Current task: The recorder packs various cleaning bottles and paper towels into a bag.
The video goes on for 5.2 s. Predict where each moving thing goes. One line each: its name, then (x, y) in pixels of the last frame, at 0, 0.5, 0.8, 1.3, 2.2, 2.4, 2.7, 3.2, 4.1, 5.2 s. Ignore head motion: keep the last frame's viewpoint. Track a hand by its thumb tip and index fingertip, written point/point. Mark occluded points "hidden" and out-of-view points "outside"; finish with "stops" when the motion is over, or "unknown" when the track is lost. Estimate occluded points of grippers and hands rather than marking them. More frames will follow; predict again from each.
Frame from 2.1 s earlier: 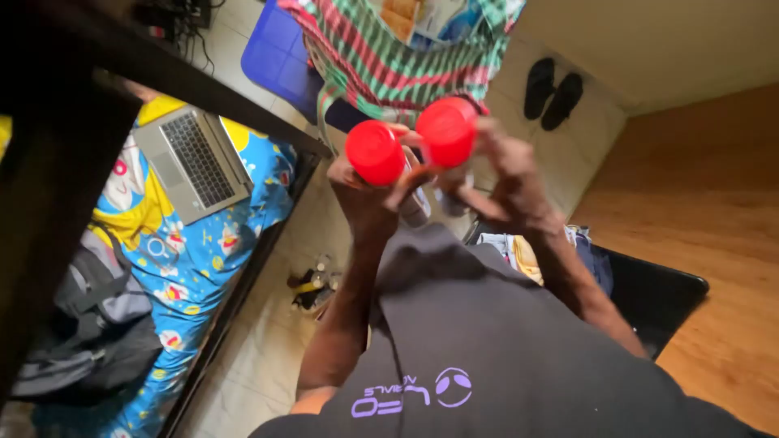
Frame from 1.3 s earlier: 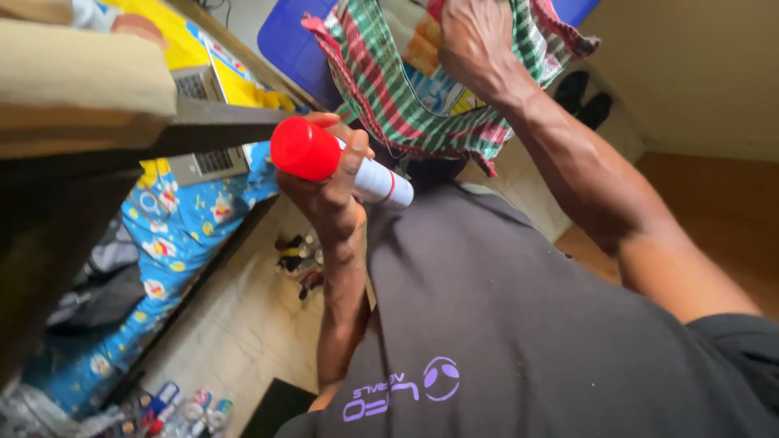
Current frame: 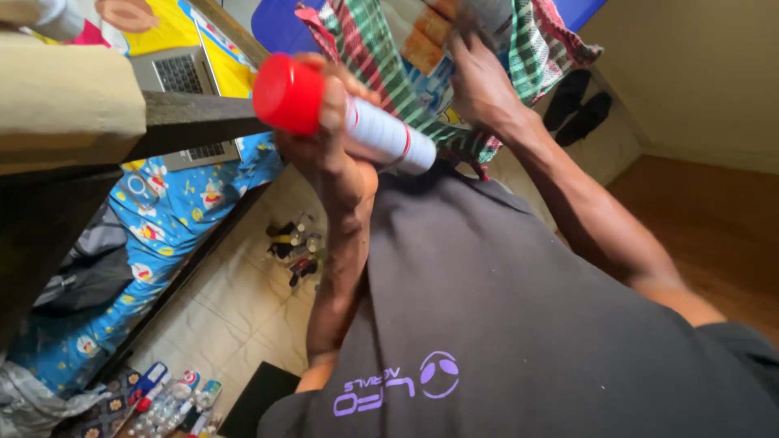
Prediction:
white spray can with red cap: (347, 119) (451, 26) (448, 17) (446, 10) (450, 22) (447, 18) (440, 6) (456, 41) (456, 41) hidden
left hand: (336, 92)/(319, 64) (461, 6)/outside (439, 4)/outside (382, 65)/(381, 48) (422, 69)/(423, 53) (439, 81)/(434, 70) (438, 87)/(434, 77) (424, 86)/(421, 76) (370, 231)/(369, 223) outside
right hand: (463, 82)/(453, 35) (461, 75)/(466, 6) (464, 56)/(466, 45) (467, 49)/(465, 48) (462, 46)/outside (457, 51)/(464, 38) (446, 35)/(449, 24) (456, 94)/(460, 78) (469, 132)/(470, 124) outside

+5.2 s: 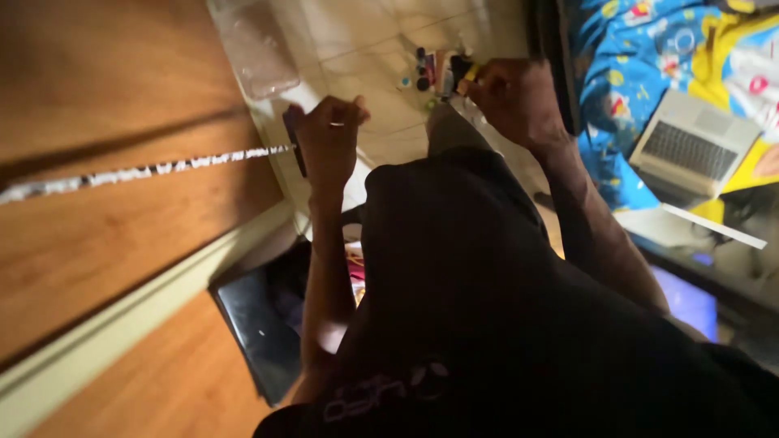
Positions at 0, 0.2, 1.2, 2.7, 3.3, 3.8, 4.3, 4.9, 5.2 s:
left hand: (359, 101)/(360, 110) (353, 104)/(355, 103) outside outside outside outside outside outside outside
right hand: (473, 82)/(487, 85) (402, 52)/(383, 8) outside outside unknown

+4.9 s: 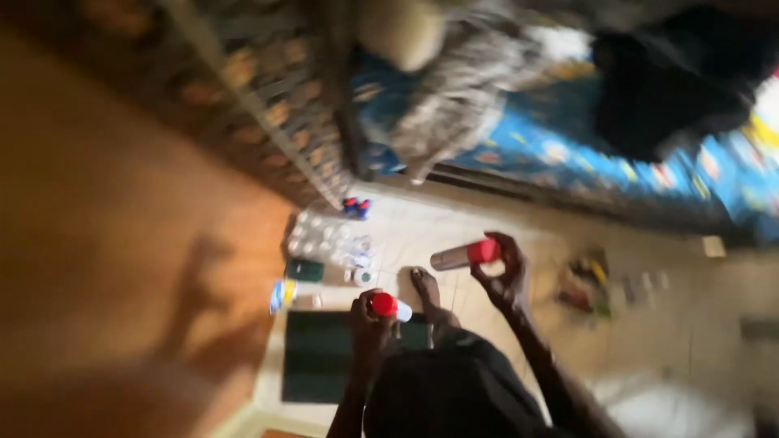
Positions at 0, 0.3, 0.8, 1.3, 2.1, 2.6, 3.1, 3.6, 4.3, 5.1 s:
white spray can with red cap: (466, 255) (542, 320) (664, 426) outside outside outside outside outside outside outside
white spray can with red cap: (389, 307) (431, 303) (617, 371) outside outside outside outside outside outside outside
left hand: (392, 309)/(378, 291) (446, 321)/(440, 291) (636, 366)/(639, 348) outside outside outside outside outside outside outside
right hand: (473, 261)/(489, 231) (544, 324)/(569, 306) (694, 421)/(707, 406) outside outside outside outside outside outside outside

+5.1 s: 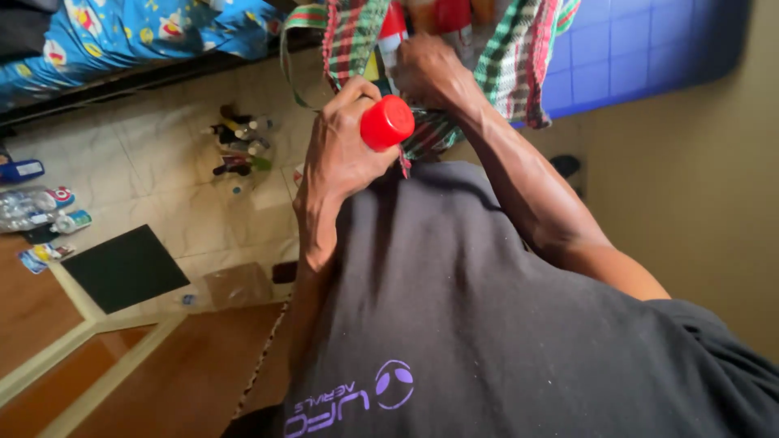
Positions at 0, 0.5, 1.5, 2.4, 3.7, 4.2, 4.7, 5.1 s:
white spray can with red cap: (371, 134) (363, 133) (411, 62) (401, 62) hidden hidden hidden hidden
left hand: (394, 137)/(384, 119) (409, 127)/(381, 100) (366, 45)/(370, 19) (386, 96)/(365, 38) (192, 285)/(178, 270) (158, 365)/(142, 361) (80, 366)/(69, 362) (26, 380)/(15, 381)
right hand: (409, 64)/(420, 46) (421, 69)/(423, 64) (418, 77)/(439, 71) (464, 106)/(475, 91) (107, 300)/(101, 300) (77, 375)/(70, 378) (21, 350)/(18, 349) outside/(1, 366)

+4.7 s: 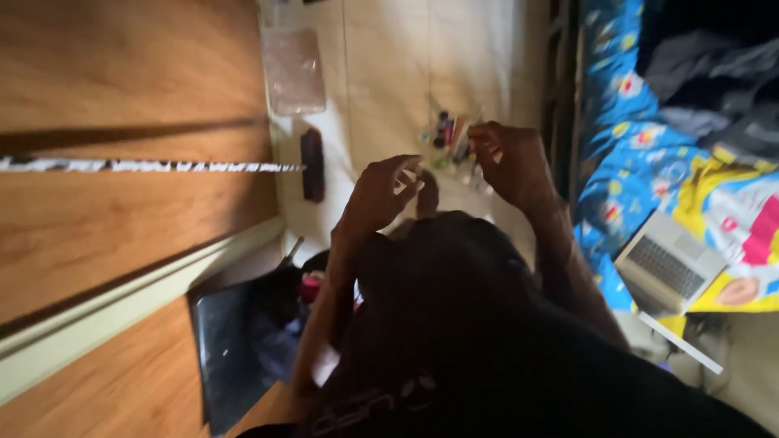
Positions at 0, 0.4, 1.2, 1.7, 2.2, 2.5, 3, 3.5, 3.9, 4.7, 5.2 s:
left hand: (420, 183)/(420, 157) (401, 73)/(397, 43) outside outside outside outside outside outside outside outside outside
right hand: (474, 143)/(473, 131) (424, 34)/(423, 26) outside outside outside outside outside outside outside outside outside

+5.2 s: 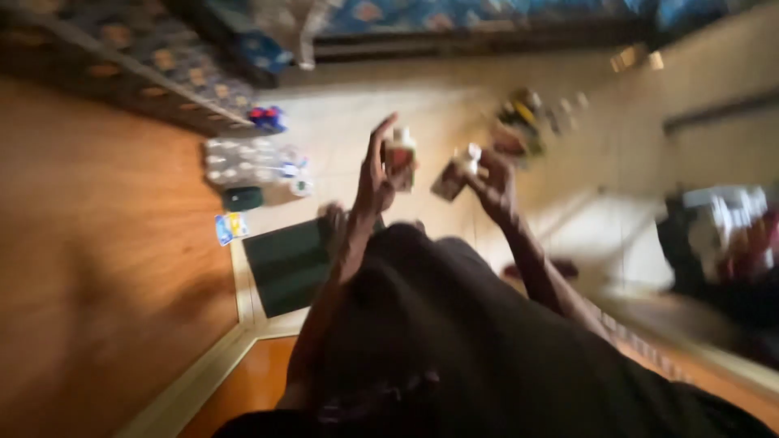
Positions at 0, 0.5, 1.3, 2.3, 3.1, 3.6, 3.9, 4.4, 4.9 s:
small white bottle with green and red label: (399, 159) (568, 141) outside outside outside outside outside outside outside
small white bottle with green and red label: (456, 173) (620, 176) outside outside outside outside outside outside outside
left hand: (418, 164)/(394, 120) (582, 155)/(591, 116) outside outside outside outside outside outside outside
right hand: (463, 173)/(463, 158) (620, 176)/(629, 166) outside outside outside outside outside outside outside

